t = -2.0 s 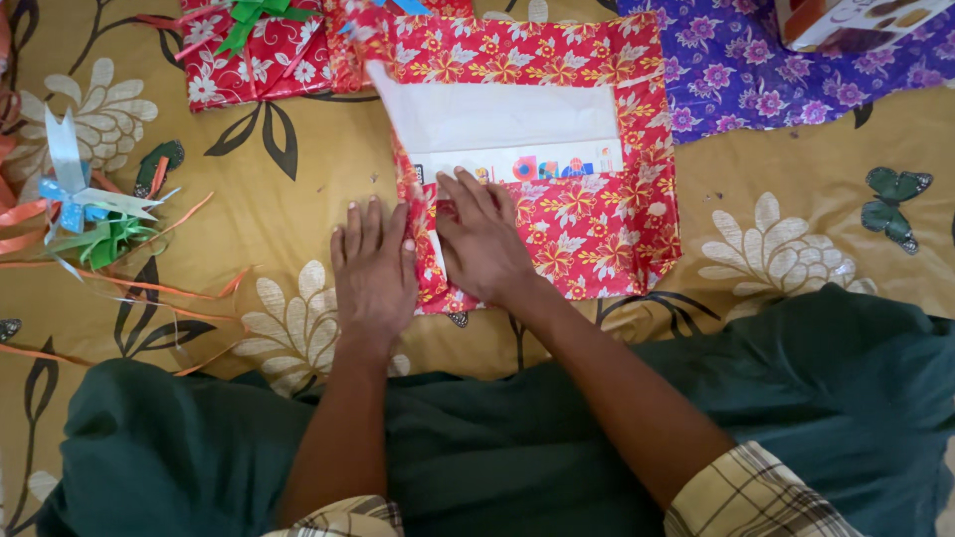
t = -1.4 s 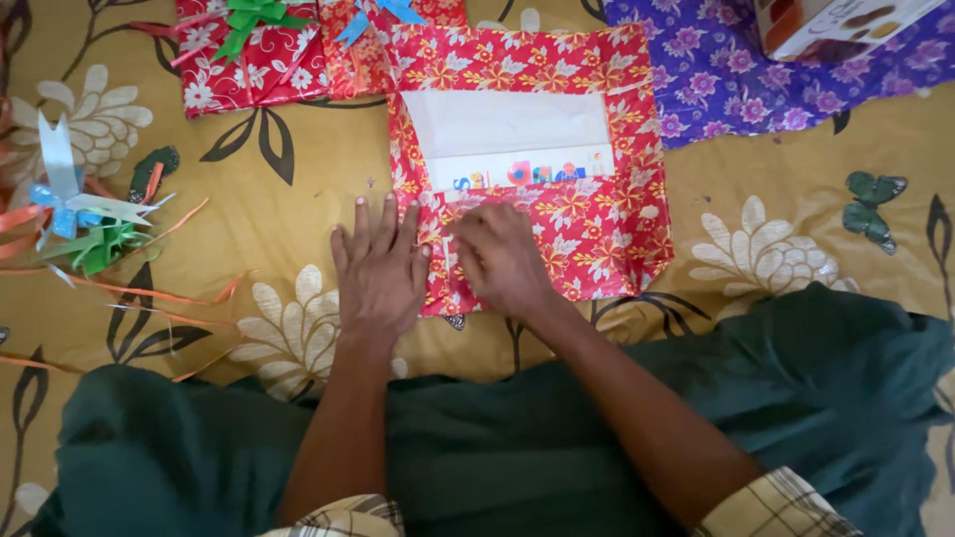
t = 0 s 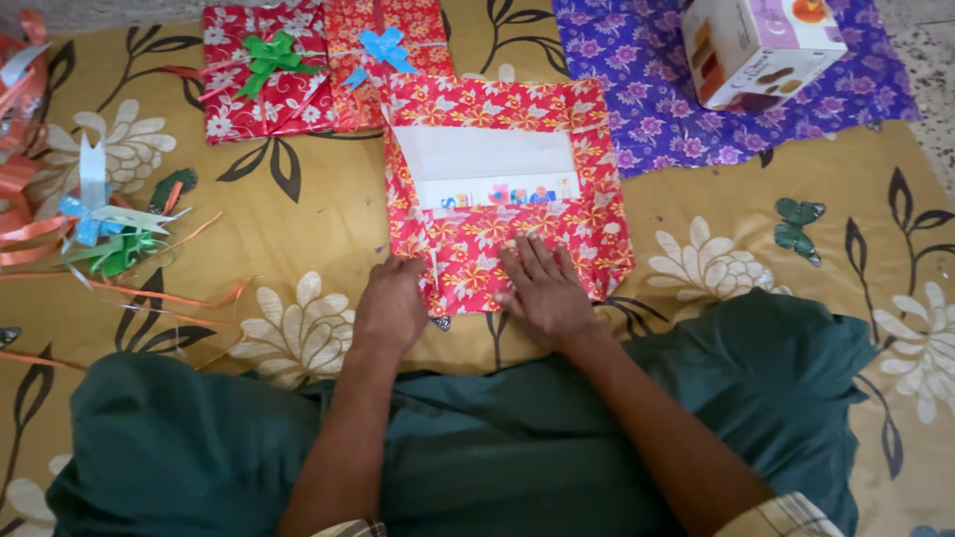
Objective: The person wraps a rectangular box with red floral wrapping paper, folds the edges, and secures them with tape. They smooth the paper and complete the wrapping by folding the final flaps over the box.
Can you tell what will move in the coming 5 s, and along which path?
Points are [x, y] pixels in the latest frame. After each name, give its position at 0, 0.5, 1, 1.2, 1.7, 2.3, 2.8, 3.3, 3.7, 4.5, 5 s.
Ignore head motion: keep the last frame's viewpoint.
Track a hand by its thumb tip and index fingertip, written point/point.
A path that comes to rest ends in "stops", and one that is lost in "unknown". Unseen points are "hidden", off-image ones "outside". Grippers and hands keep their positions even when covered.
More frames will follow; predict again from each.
red floral wrapping paper: [507, 195] [509, 194] [508, 194] [507, 194] [504, 195] [504, 195] [503, 193] [504, 194] [487, 193] [508, 197] [509, 199]
left hand: [414, 293]/[424, 264] [434, 302]/[441, 256] [433, 303]/[447, 258] [442, 303]/[446, 257] [446, 304]/[446, 255] [444, 305]/[443, 255] [447, 304]/[445, 254] [448, 304]/[447, 255] [448, 306]/[445, 255] [437, 296]/[419, 231] [432, 298]/[427, 241]
right hand: [501, 296]/[507, 247] [464, 287]/[476, 237] [491, 270]/[505, 224] [513, 257]/[532, 215] [541, 248]/[557, 205] [597, 279]/[643, 238] [630, 265]/[619, 263] [607, 278]/[626, 261] [579, 273]/[597, 251] [545, 251]/[543, 180] [545, 243]/[550, 174]

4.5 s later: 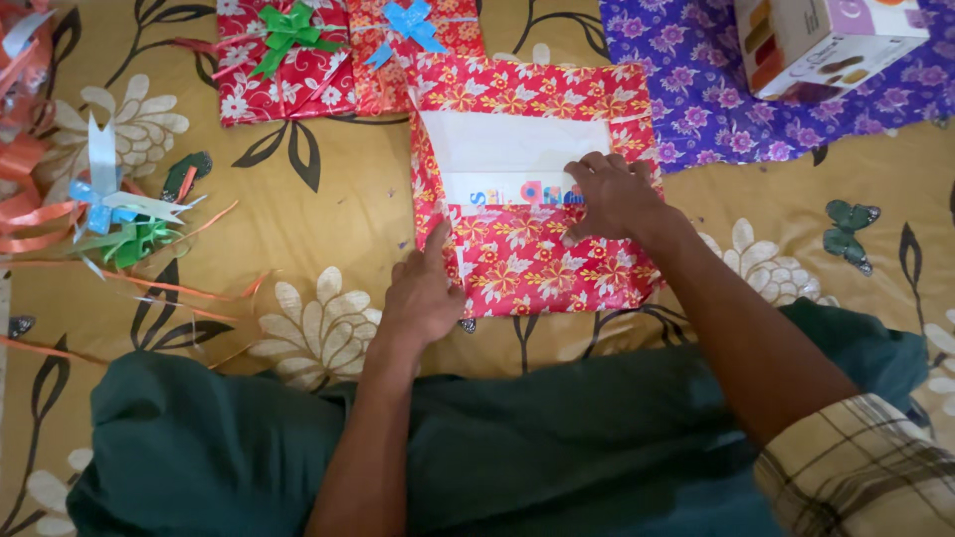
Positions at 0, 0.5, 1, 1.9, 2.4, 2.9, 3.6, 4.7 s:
red floral wrapping paper: [536, 186] [537, 189] [537, 188] [537, 189] [539, 187] [519, 186] stops
left hand: [458, 293]/[439, 221] [451, 293]/[447, 231] [448, 290]/[444, 230] [447, 292]/[442, 230] [448, 297]/[465, 237] [464, 289]/[478, 251] [480, 297]/[454, 258] [472, 295]/[458, 261]
right hand: [571, 245]/[572, 168] [572, 236]/[581, 162] [665, 290]/[667, 258] [641, 278]/[661, 268] [643, 276]/[669, 267] [602, 288]/[623, 257] [603, 287]/[613, 280] [610, 295]/[606, 286]

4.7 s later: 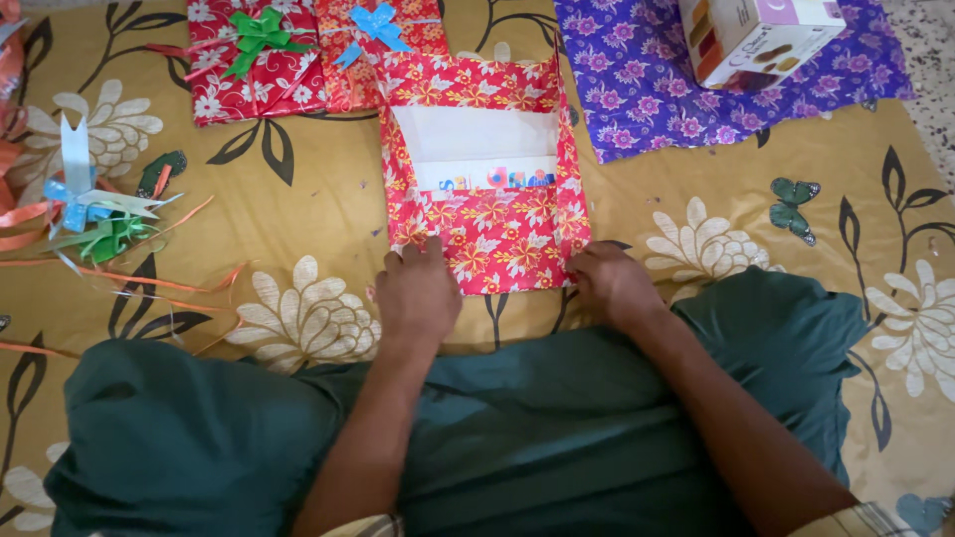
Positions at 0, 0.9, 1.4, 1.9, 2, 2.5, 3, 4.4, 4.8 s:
red floral wrapping paper: [483, 175] [483, 174] [483, 179] [480, 187] [480, 187] [484, 187] [489, 178] [487, 200] [485, 198]
left hand: [446, 281]/[432, 249] [475, 287]/[441, 243] [486, 286]/[431, 235] [517, 304]/[437, 227] [518, 302]/[438, 226] [512, 306]/[439, 227] [486, 288]/[435, 219] [503, 315]/[439, 241] [504, 316]/[443, 247]
right hand: [575, 276]/[572, 268] [584, 272]/[593, 258] [565, 292]/[594, 257] [533, 312]/[568, 282] [533, 312]/[566, 283] [533, 312]/[563, 291] [478, 292]/[467, 254] [459, 256]/[413, 229] [450, 259]/[423, 221]

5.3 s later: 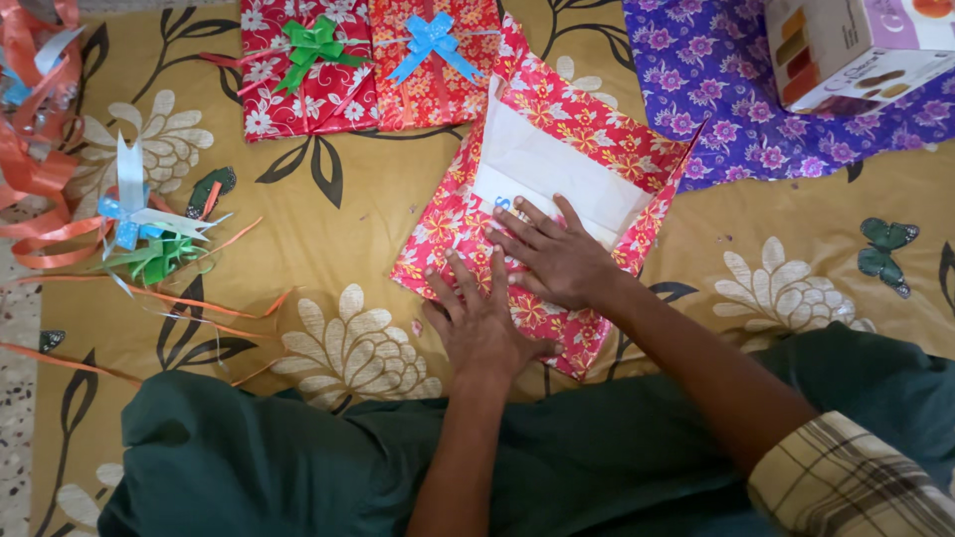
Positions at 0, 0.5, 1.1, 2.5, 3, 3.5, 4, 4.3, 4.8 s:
red floral wrapping paper: [540, 219] [542, 218] [545, 219] [538, 216] [543, 238] stops
flat white box with colorful print: [540, 210] [542, 211] [546, 210] [542, 218] [543, 232] stops
left hand: [560, 353]/[494, 250] [561, 350]/[487, 243] [561, 353]/[485, 254] [555, 348]/[477, 252] [522, 369]/[469, 248] [514, 370]/[468, 248] [521, 369]/[470, 248] stops
right hand: [512, 278]/[491, 230] [508, 287]/[483, 236] [512, 264]/[482, 220] [579, 355]/[624, 322] [543, 380]/[577, 348] [558, 411]/[533, 375] [581, 420]/[556, 370] [617, 372]/[605, 305] [640, 307]/[615, 273]

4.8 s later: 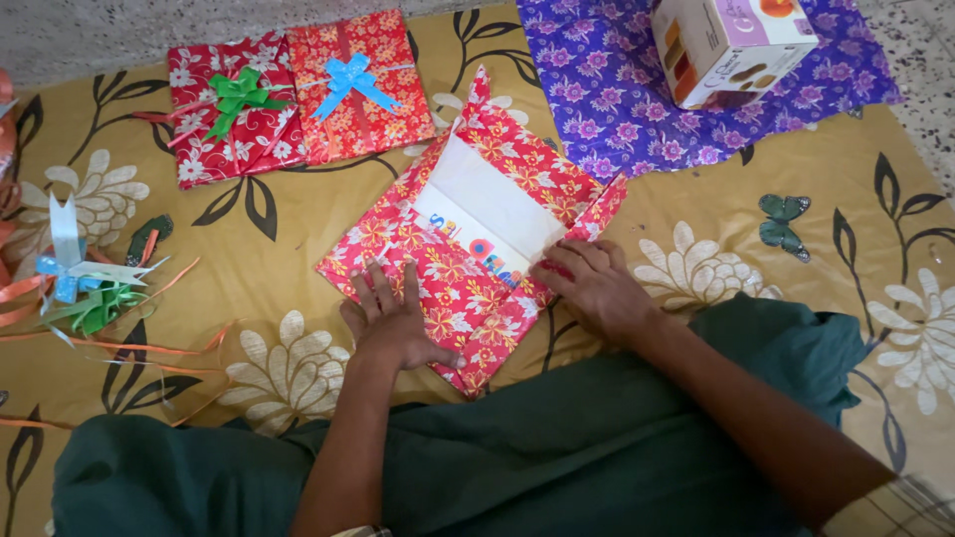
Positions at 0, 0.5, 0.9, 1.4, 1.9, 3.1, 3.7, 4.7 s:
left hand: [460, 368]/[404, 261] [462, 371]/[405, 262] [457, 372]/[404, 264] [458, 371]/[406, 262] [480, 346]/[402, 262] [458, 306]/[391, 247] [426, 259]/[394, 212] [452, 277]/[414, 223]
right hand: [564, 300]/[537, 270] [549, 280]/[535, 270] [541, 268]/[526, 260] [518, 320]/[532, 293] [507, 331]/[527, 279] [491, 319]/[412, 252] [490, 314]/[430, 241] [479, 303]/[440, 261]

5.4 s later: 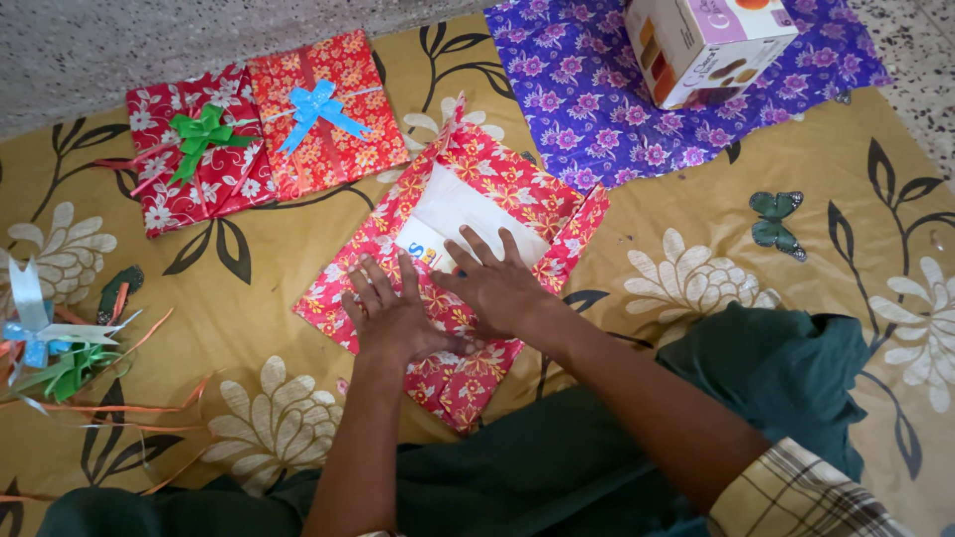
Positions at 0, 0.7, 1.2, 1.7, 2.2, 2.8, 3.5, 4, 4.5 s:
flat white box with colorful print: [443, 260] [464, 279] stops
right hand: [479, 345]/[434, 276] [397, 245]/[390, 199] [424, 223]/[414, 175] [431, 201]/[430, 155] [446, 164]/[449, 129] [474, 121]/[474, 108] [465, 125]/[470, 93] [444, 154]/[438, 120] [450, 144]/[455, 100]

